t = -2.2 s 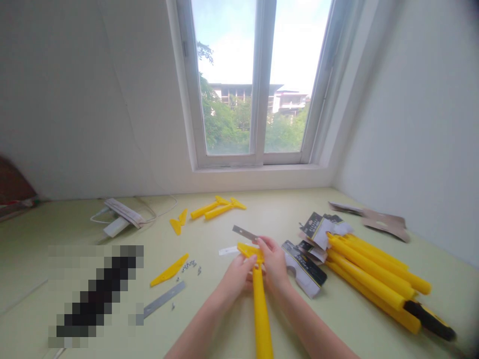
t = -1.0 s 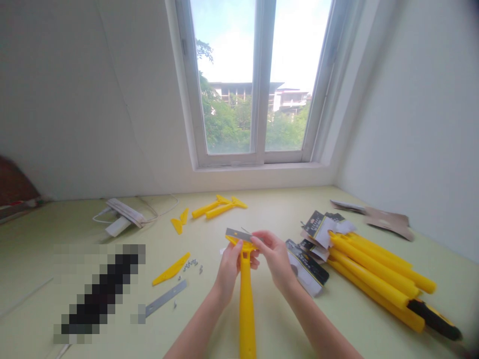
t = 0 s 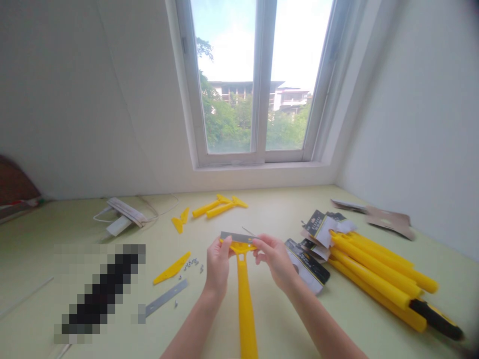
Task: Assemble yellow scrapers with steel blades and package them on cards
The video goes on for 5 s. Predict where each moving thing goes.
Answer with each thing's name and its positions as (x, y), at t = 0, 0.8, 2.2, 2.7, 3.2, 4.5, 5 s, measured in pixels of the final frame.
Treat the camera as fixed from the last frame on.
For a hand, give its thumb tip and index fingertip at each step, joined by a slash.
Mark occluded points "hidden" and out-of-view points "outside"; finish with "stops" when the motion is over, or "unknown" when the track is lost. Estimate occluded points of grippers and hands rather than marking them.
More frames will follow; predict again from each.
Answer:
yellow scraper handle: (245, 295) (237, 295) (234, 284) (234, 291) (230, 297) stops
yellow plastic clamp plate: (173, 269) (173, 269) (173, 269) (176, 264) (227, 225) (248, 248) (244, 249)
left hand: (231, 237)/(238, 235) (235, 240)/(238, 246) (227, 240)/(223, 245) (235, 242)/(237, 249) (231, 235)/(236, 238) (241, 248)/(247, 251) (235, 240)/(248, 250)
right hand: (255, 241)/(252, 244) (252, 241)/(250, 241) (174, 273)/(174, 275) (157, 283)/(158, 287) (231, 231)/(231, 217) (250, 248)/(247, 245) (249, 248)/(241, 242)

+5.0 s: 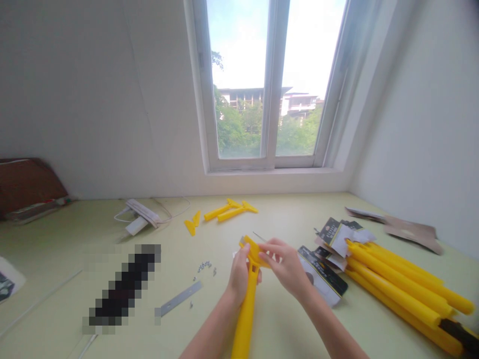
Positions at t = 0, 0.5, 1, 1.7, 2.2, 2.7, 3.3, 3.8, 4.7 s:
steel scraper blade: (251, 246) (250, 247) (248, 247) (248, 249) (250, 248) (252, 247) (239, 240) (253, 249) (252, 246)
yellow plastic clamp plate: (257, 253) (253, 252) (254, 256) (270, 273) (273, 274) (275, 276) (269, 273) (273, 252) (261, 256)
left hand: (249, 244)/(262, 255) (245, 241)/(261, 255) (246, 245)/(256, 259) (240, 241)/(243, 248) (243, 242)/(245, 249) (249, 245)/(251, 247) (234, 239)/(235, 246) (249, 245)/(250, 250) (254, 249)/(256, 251)
right hand: (263, 253)/(255, 246) (259, 256)/(251, 255) (255, 265)/(251, 254) (266, 248)/(265, 263) (261, 254)/(260, 258) (266, 256)/(262, 260) (271, 277)/(270, 272) (274, 240)/(268, 241) (264, 250)/(261, 248)

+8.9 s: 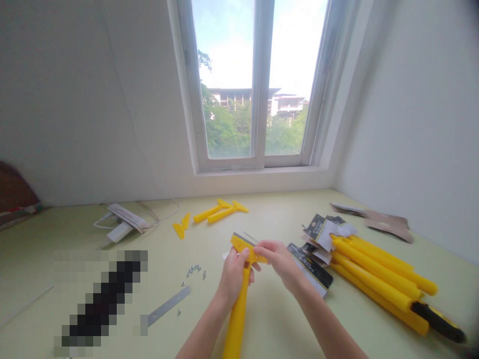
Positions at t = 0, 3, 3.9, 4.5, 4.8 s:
yellow plastic clamp plate: (249, 249) hidden (254, 260) (250, 259) (249, 259)
small metal screw: hidden (236, 241) (247, 253) stops
right hand: (256, 248)/(255, 255) (234, 243)/(233, 243) (247, 253)/(247, 251) (252, 253)/(249, 255) (250, 253)/(249, 256)

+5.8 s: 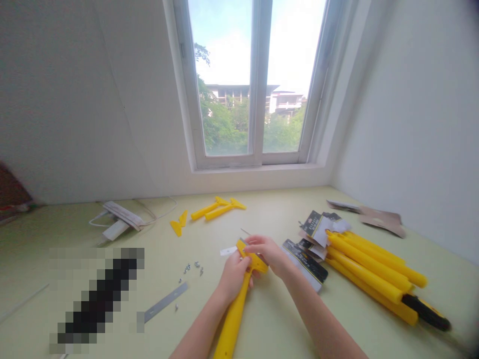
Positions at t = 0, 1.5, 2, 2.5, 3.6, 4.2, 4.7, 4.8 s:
yellow scraper handle: (237, 302) (235, 307) (234, 310) (235, 297) (234, 297) (233, 297) (233, 296) (233, 289)
steel scraper blade: (253, 250) (251, 250) (251, 250) hidden (244, 244) (244, 243) (245, 243) (247, 239)
yellow plastic clamp plate: (252, 256) (249, 255) (249, 255) hidden (243, 250) (243, 249) (244, 249) (246, 245)
small metal screw: (246, 251) (243, 250) (243, 250) hidden (237, 246) (237, 245) hidden hidden
small metal screw: hidden (188, 267) (189, 267) (229, 244) (251, 252) hidden hidden hidden
left hand: (250, 258)/(255, 256) (250, 256)/(250, 255) (250, 257)/(250, 255) (244, 245)/(249, 247) (243, 250)/(247, 251) (242, 249)/(245, 250) (243, 247)/(245, 249) (241, 246)/(238, 244)
right hand: (246, 249)/(245, 243) (193, 267)/(185, 268) (195, 273)/(185, 275) (228, 245)/(228, 247) (253, 255)/(251, 255) (252, 253)/(249, 254) (253, 252)/(251, 253) (255, 250)/(253, 250)

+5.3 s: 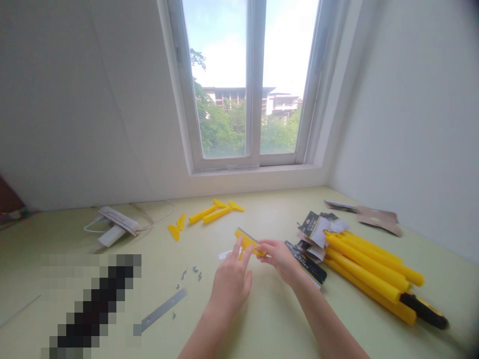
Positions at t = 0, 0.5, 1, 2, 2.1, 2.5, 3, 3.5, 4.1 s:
yellow scraper handle: (239, 271) (240, 271) (231, 280) (180, 258) (185, 258) (210, 267) (233, 286) stops
steel scraper blade: (251, 237) (251, 239) (237, 229) (183, 209) (187, 209) (220, 216) (252, 239) stops
yellow plastic clamp plate: (249, 243) (249, 245) (234, 233) (179, 217) (185, 217) (220, 222) (251, 244) stops
small metal screw: (195, 269) (195, 269) (195, 269) (195, 270) (200, 272) (223, 256) (253, 236) (252, 240) (250, 243)
left hand: (247, 271)/(255, 247) (240, 270)/(255, 244) (236, 256)/(236, 234) (181, 235)/(174, 219) (187, 235)/(180, 218) (219, 241)/(213, 222) (248, 263)/(244, 243) (250, 265)/(246, 244) (249, 267)/(248, 246)
right hand: (258, 248)/(256, 250) (257, 247)/(256, 250) (260, 234)/(252, 237) (206, 278)/(199, 277) (207, 278)/(201, 279) (230, 266)/(220, 266) (256, 237)/(255, 239) (253, 241)/(252, 243) (251, 241)/(252, 244)

